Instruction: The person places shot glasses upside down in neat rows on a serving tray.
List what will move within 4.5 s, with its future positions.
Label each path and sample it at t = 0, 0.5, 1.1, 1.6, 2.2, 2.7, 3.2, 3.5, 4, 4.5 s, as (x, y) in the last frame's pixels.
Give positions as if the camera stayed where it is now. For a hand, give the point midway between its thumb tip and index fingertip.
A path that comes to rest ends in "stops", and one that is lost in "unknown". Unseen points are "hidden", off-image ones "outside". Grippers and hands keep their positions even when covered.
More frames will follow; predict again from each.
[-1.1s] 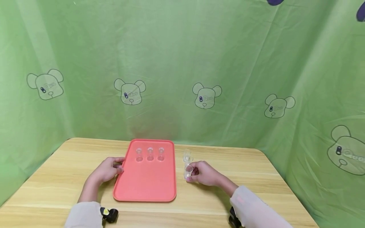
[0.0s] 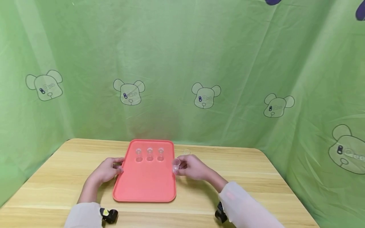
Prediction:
clear shot glass: (176, 166) (164, 164) (151, 160) (146, 159) (142, 161) (140, 161) (140, 163) (140, 164) (138, 165) (138, 165)
right hand: (183, 170) (171, 166) (159, 162) (154, 159) (153, 159) (152, 158) (150, 156) (149, 156) (146, 159) (146, 160)

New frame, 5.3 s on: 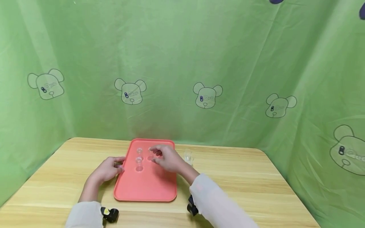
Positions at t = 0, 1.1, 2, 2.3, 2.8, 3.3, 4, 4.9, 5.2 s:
clear shot glass: (189, 161) (189, 161) (189, 162) (189, 162) (189, 161) (190, 161) (184, 161) (164, 161) (159, 161)
right hand: (160, 154) (195, 155) (198, 159) (198, 162) (197, 162) (198, 161) (192, 163) (172, 161) (168, 161)

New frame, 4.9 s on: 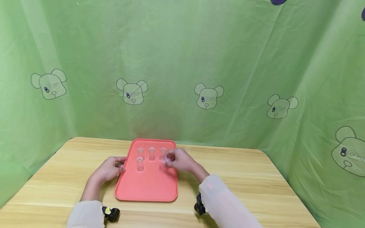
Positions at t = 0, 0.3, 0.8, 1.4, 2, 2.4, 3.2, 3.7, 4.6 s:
clear shot glass: (165, 161) (160, 161) (156, 161) (153, 161) (153, 162) stops
right hand: (173, 161) (169, 162) (165, 160) (164, 160) (162, 158) (161, 158) (160, 159) (162, 157) (187, 147)

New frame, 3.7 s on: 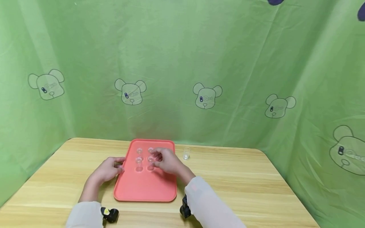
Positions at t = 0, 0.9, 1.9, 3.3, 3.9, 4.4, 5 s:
clear shot glass: (186, 153) (186, 153) (186, 153) (185, 152) (179, 148) (174, 149) (172, 152)
right hand: (160, 158) (185, 147) (195, 150) (190, 152) (185, 147) (180, 147) (178, 152)

